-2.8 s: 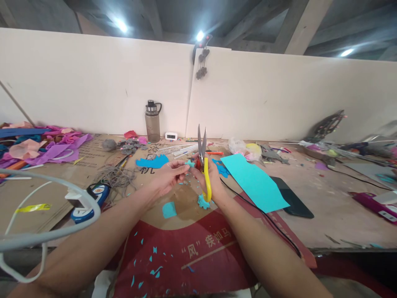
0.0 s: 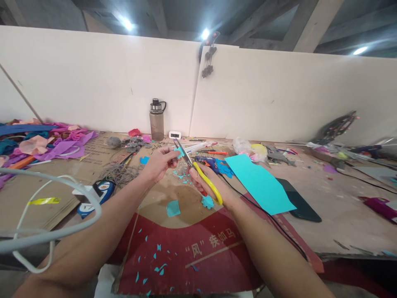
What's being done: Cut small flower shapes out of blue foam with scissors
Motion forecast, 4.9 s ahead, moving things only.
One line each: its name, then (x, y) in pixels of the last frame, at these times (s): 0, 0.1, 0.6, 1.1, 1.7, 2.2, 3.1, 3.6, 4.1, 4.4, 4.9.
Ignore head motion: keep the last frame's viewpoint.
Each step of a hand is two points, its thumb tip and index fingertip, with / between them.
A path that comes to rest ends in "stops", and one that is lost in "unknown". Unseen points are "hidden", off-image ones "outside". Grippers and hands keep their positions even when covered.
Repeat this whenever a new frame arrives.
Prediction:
scissors with yellow and red handles: (192, 165) (192, 165) (194, 163) (208, 157) (211, 157) (213, 156) (197, 162) (192, 166) stops
small blue foam flower: (180, 152) (180, 152) (181, 152) (188, 157) (195, 163) (194, 164) (180, 152) stops
left hand: (187, 153)/(177, 156) (187, 153)/(177, 156) (188, 156)/(179, 158) (190, 161)/(187, 163) (197, 161)/(190, 167) (195, 162)/(188, 170) (184, 153)/(176, 157) stops
right hand: (186, 168)/(192, 177) (186, 168)/(193, 176) (186, 166)/(193, 174) (198, 155)/(198, 159) (193, 160)/(200, 155) (195, 160)/(203, 154) (189, 166)/(195, 172) (185, 175)/(194, 179) (187, 169)/(195, 178) (188, 168)/(196, 177) (188, 171)/(193, 179)

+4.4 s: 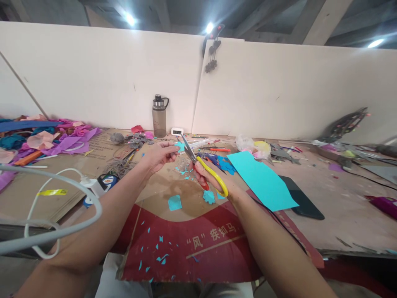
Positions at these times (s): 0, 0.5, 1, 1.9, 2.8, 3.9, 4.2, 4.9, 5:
scissors with yellow and red handles: (195, 160) (194, 161) (193, 161) (192, 161) (193, 161) (194, 160) (194, 160) (208, 153) (212, 152)
left hand: (186, 148)/(176, 151) (186, 149)/(177, 152) (186, 150)/(177, 153) (187, 150)/(177, 152) (187, 149)/(179, 151) (189, 152)/(183, 154) (191, 152)/(183, 156) (192, 154)/(183, 157) (193, 155)/(185, 158)

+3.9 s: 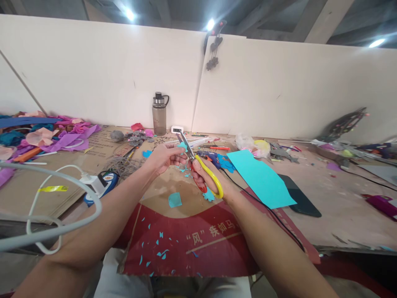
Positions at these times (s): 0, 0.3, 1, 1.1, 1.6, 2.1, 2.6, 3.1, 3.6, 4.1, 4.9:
scissors with yellow and red handles: (195, 158) (195, 157) (209, 151) (212, 150) (213, 150) (214, 151) (216, 149) (218, 148) (214, 150) stops
small blue foam flower: (183, 147) (183, 147) (185, 147) (187, 148) (193, 158) (194, 159) (194, 161) (208, 188) (208, 194) stops
small blue foam square: (175, 199) (175, 199) (175, 199) (175, 199) (175, 199) (175, 199) (175, 199) (175, 199) (176, 200) (176, 203) (185, 157)
left hand: (190, 150)/(184, 152) (191, 150)/(184, 153) (192, 152)/(184, 155) (193, 153)/(185, 155) (197, 161)/(191, 163) (194, 148)/(189, 160) (195, 159)/(189, 165) (212, 186)/(204, 190) (178, 200)/(180, 189) (180, 214)/(178, 195) (192, 159)/(185, 158)
right hand: (189, 159)/(194, 169) (190, 158)/(194, 169) (195, 154)/(200, 153) (195, 155)/(203, 150) (194, 156)/(204, 149) (195, 156)/(205, 150) (201, 149)/(208, 149) (201, 149)/(210, 147) (199, 153)/(207, 148) (196, 154)/(204, 150) (196, 157)/(204, 147)

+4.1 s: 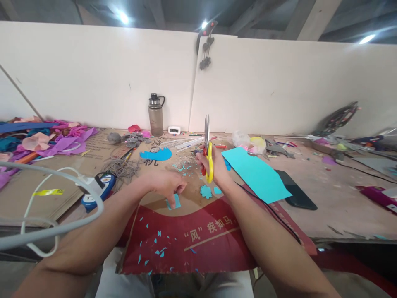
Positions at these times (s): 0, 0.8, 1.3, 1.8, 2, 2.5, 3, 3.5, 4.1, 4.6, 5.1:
scissors with yellow and red handles: (207, 148) (209, 149) (205, 152) (206, 150) (204, 149) (197, 152) stops
small blue foam square: (174, 202) (182, 156) (186, 156) (180, 150) (178, 148) (178, 137) (182, 135) (181, 137) (181, 136) (180, 135) (181, 132)
left hand: (178, 213)/(176, 194) (188, 158)/(181, 157) (190, 159)/(184, 161) (186, 152)/(179, 152) (184, 150)/(177, 150) (184, 138)/(175, 138) (185, 137)/(179, 138) (187, 137)/(178, 139) (187, 136)/(179, 139) (184, 134)/(177, 138) (183, 134)/(175, 135)
right hand: (192, 153)/(200, 149) (192, 155)/(200, 145) (189, 157)/(196, 149) (189, 152)/(195, 144) (192, 150)/(194, 142) (187, 152)/(188, 153) (187, 154)/(190, 161) (189, 155)/(186, 160) (189, 155)/(187, 159) stops

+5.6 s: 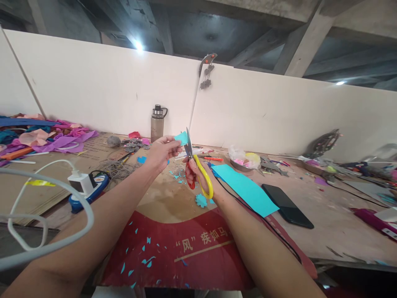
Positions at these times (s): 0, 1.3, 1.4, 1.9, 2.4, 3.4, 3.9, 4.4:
left hand: (184, 141)/(177, 142) (183, 139)/(176, 143) (183, 139)/(176, 143) (183, 139)/(175, 142) (189, 142)/(175, 148) (189, 143)/(177, 147) (190, 143)/(181, 147) (192, 144)/(183, 148)

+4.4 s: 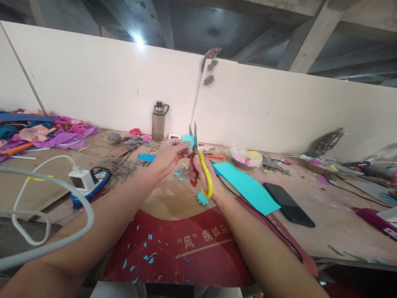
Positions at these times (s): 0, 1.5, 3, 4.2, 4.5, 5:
left hand: (195, 141)/(185, 145) (190, 139)/(181, 142) (187, 137)/(180, 140) (191, 139)/(184, 143) (190, 139)/(183, 143) (188, 138)/(181, 141)
right hand: (193, 153)/(192, 163) (189, 153)/(191, 162) (190, 155)/(190, 164) (191, 154)/(190, 163) (189, 154)/(190, 163) (185, 155)/(191, 164)

